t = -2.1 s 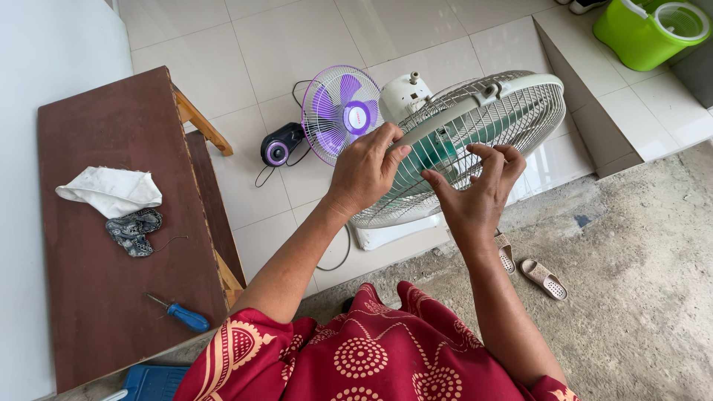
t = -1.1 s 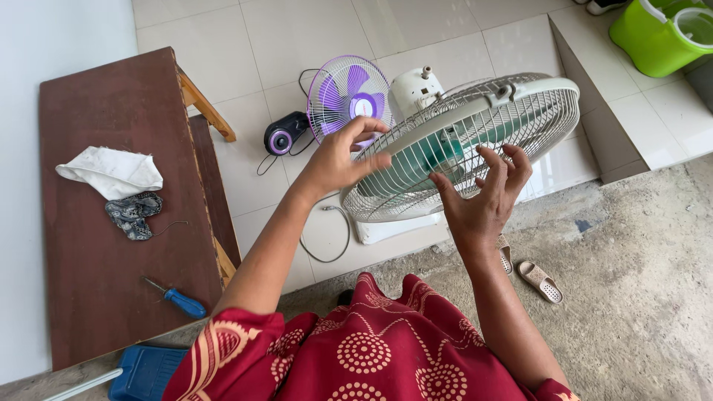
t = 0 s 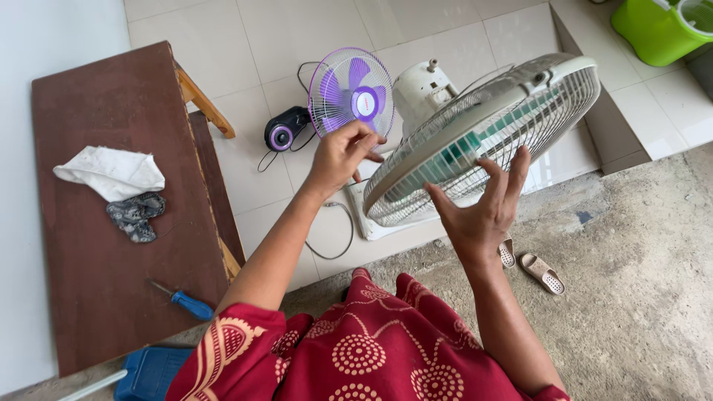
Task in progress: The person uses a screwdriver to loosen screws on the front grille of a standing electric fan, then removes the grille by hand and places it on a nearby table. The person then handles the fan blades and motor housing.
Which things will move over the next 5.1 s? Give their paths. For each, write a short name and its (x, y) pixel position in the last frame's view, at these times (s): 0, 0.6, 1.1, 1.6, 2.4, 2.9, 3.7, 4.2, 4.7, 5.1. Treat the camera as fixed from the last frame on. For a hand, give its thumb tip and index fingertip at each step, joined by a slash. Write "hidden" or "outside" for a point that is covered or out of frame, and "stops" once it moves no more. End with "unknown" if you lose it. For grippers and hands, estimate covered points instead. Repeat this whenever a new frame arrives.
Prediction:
white wire front fan grille: (486, 154) (476, 168) (450, 185) (449, 195) (484, 217) (482, 247) (358, 316) outside outside outside
white plastic grille rim ring: (474, 123) (471, 119) (469, 119) (473, 121) (484, 197) (466, 239) (347, 301) (206, 391) outside outside
left hand: (379, 145)/(380, 151) (418, 136)/(408, 134) (411, 132)/(413, 124) (405, 129)/(407, 117) (452, 210)/(451, 197) (435, 258)/(433, 248) (341, 329)/(335, 322) (244, 396)/(240, 387) outside outside
right hand: (429, 185)/(479, 163) (424, 198)/(473, 175) (433, 199)/(483, 185) (435, 208)/(482, 193) (479, 224)/(524, 207) (471, 255)/(511, 235) (354, 318)/(382, 284) (268, 325)/(289, 295) (245, 337)/(263, 326) (236, 357)/(242, 322)

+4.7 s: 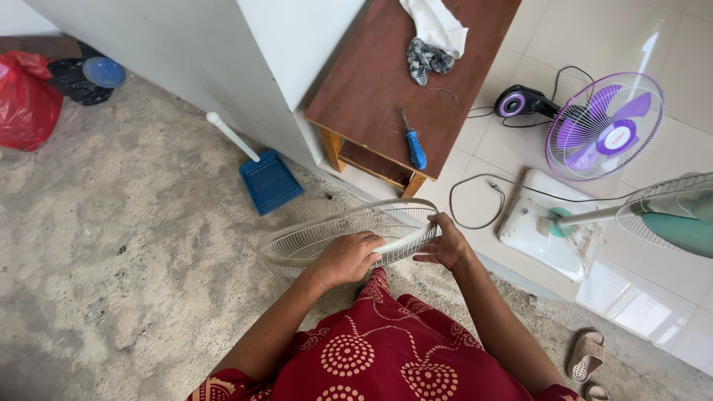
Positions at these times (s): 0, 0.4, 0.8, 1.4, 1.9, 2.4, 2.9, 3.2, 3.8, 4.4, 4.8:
white wire front fan grille: (348, 237) (332, 224) (321, 211) (332, 169) (407, 97) (431, 40) (440, 52) (442, 39) (439, 39) (435, 32) (434, 44)
white plastic grille rim ring: (351, 232) (335, 218) (320, 206) (332, 167) (409, 95) (435, 38) (448, 47) (448, 36) (443, 36) (433, 36) (431, 47)
left hand: (380, 256)/(382, 245) (364, 262)/(367, 251) (354, 269)/(355, 258) (360, 259)/(362, 247) (405, 170)/(410, 162) (414, 112)/(417, 104) (373, 77)/(352, 52) (369, 70)/(352, 40) (362, 66)/(351, 47) (353, 48)/(342, 46) (357, 67)/(346, 54)
right hand: (431, 216)/(430, 221) (409, 222)/(419, 205) (403, 222)/(424, 204) (420, 212)/(440, 176) (472, 155)/(499, 129) (476, 110)/(504, 88) (479, 124)/(498, 120) (475, 118)/(492, 115) (473, 119)/(470, 125) (474, 108)/(468, 113) (491, 112)/(492, 115)

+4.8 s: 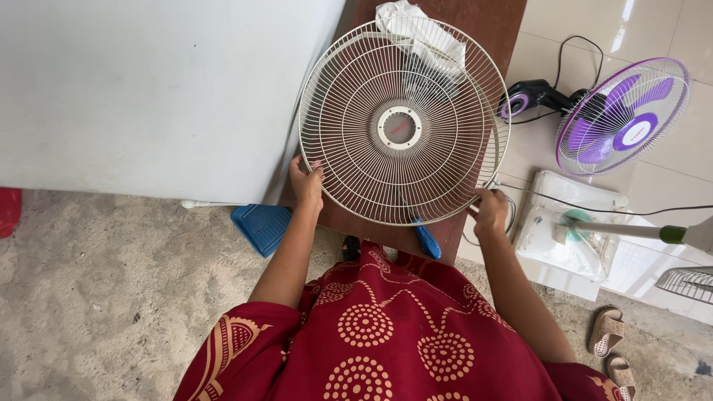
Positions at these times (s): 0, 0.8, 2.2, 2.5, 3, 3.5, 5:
white wire front fan grille: (399, 126) (404, 123) (402, 160) (401, 160) (405, 169) (409, 166) (403, 169)
white plastic grille rim ring: (397, 129) (404, 121) (404, 160) (404, 161) (409, 171) (412, 164) (399, 172)
left hand: (321, 168)/(305, 154) (325, 164)/(304, 146) (310, 156)/(300, 143) (308, 163)/(301, 144) (326, 122)/(321, 115) (330, 116)/(323, 121) (311, 168)/(314, 166)
right hand: (479, 189)/(480, 187) (491, 179)/(504, 167) (503, 133)/(500, 140) (507, 128)/(497, 139) (506, 124)/(497, 135) (509, 117)/(501, 128) (490, 174)/(500, 165)

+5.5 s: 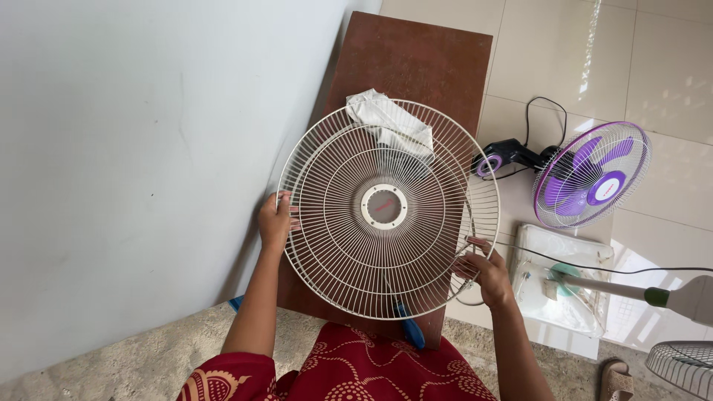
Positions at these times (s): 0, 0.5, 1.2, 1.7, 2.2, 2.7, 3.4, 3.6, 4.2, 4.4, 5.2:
white wire front fan grille: (384, 207) (414, 182) (405, 188) (402, 160) (405, 157) (398, 146) (405, 146) (408, 145) stops
white plastic grille rim ring: (377, 221) (385, 212) (390, 176) (396, 162) (399, 158) (392, 147) (400, 142) (405, 141) (412, 143) (410, 139) (405, 131)
left hand: (287, 195)/(291, 193) (302, 238)/(294, 231) (315, 214)/(311, 206) (322, 199)/(323, 195) (344, 227)/(329, 209) (334, 203)/(322, 187) (353, 206)/(349, 191) (354, 204)/(348, 188) (364, 207)/(348, 196) (368, 206)/(347, 198) (359, 210)/(341, 198)
right hand: (469, 252)/(469, 238) (481, 262)/(483, 242) (469, 267)/(470, 247) (448, 235)/(454, 219) (439, 238)/(456, 222) (424, 222)/(442, 213) (427, 228)/(435, 216) (428, 229)/(436, 214) (442, 226)/(447, 210) (443, 224)/(447, 207) (476, 189)/(470, 183)

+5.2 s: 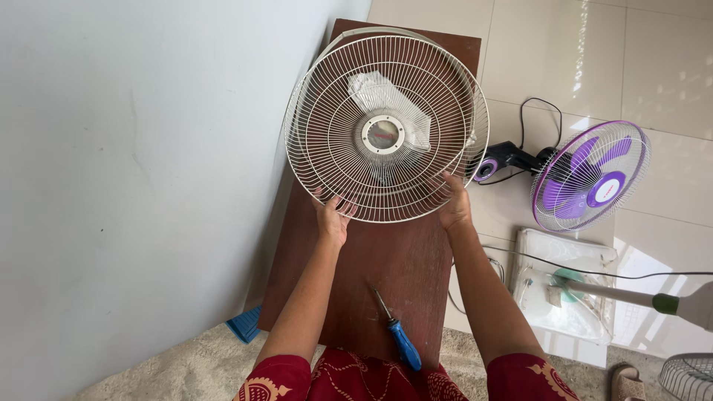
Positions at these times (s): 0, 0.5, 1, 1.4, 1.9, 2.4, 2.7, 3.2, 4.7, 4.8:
white wire front fan grille: (384, 133) (382, 134) (459, 138) (483, 148) (464, 139) (470, 138) (473, 134) (451, 130) (377, 161) (377, 161)
white plastic grille rim ring: (379, 120) (377, 119) (372, 111) (367, 164) (367, 177) stops
white cloth: (390, 108) (390, 108) (390, 108) (390, 108) (390, 108) (390, 108) (365, 108) (334, 154) (301, 241) (301, 236)
dark patterned rag: hidden hidden (368, 158) (368, 158) (368, 158) (368, 158) (378, 162) (337, 197) (288, 276) (289, 270)
left hand: (336, 196)/(320, 186) (322, 193)/(313, 184) (334, 197)/(331, 179) (338, 243)/(330, 244) (350, 209)/(345, 208) (376, 166)/(376, 138) (378, 159)/(378, 135) (332, 192)/(325, 177) (329, 257)/(324, 241) (355, 251)/(350, 237)
right hand: (446, 172)/(443, 168) (432, 208)/(436, 186) (480, 240)/(497, 217) (486, 244)/(496, 224) (467, 239)/(483, 227) (467, 226)/(464, 216) (470, 222)/(467, 213) (457, 223)/(474, 213) (461, 227)/(458, 227) (462, 223)/(478, 220)

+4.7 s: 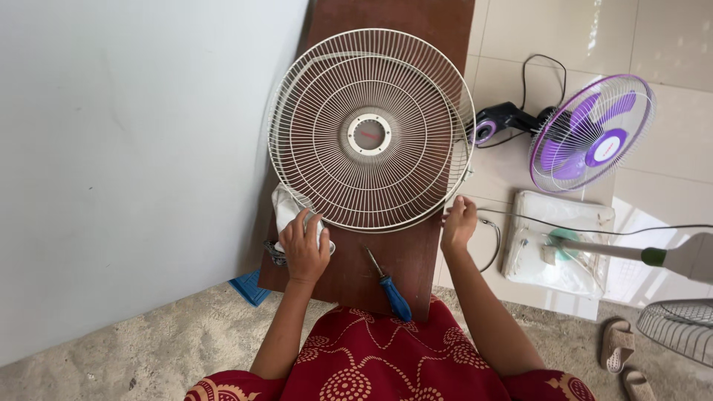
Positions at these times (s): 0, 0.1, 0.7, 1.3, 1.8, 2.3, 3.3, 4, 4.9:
white plastic grille rim ring: (370, 143) (370, 143) (386, 151) (374, 152) (371, 150) (366, 149) (368, 140) (359, 126) (378, 131)
blue-handled screwdriver: (389, 287) (389, 287) (389, 287) (389, 287) (373, 281) (392, 261) (474, 222) (478, 215) (479, 206)
left hand: (324, 231)/(319, 216) (350, 224)/(345, 211) (404, 219)/(410, 206) (444, 210)/(450, 180) (444, 203)/(454, 181) (456, 165)/(464, 173) (458, 172)/(455, 174) (403, 224)/(416, 209) (419, 230)/(420, 224)
right hand: (458, 196)/(457, 197) (460, 192)/(476, 189) (479, 189)/(489, 183) (461, 201)/(469, 185) (375, 276)/(393, 257) (397, 281)/(407, 274) (465, 239)/(481, 242) (505, 220)/(514, 199) (508, 206)/(511, 184)

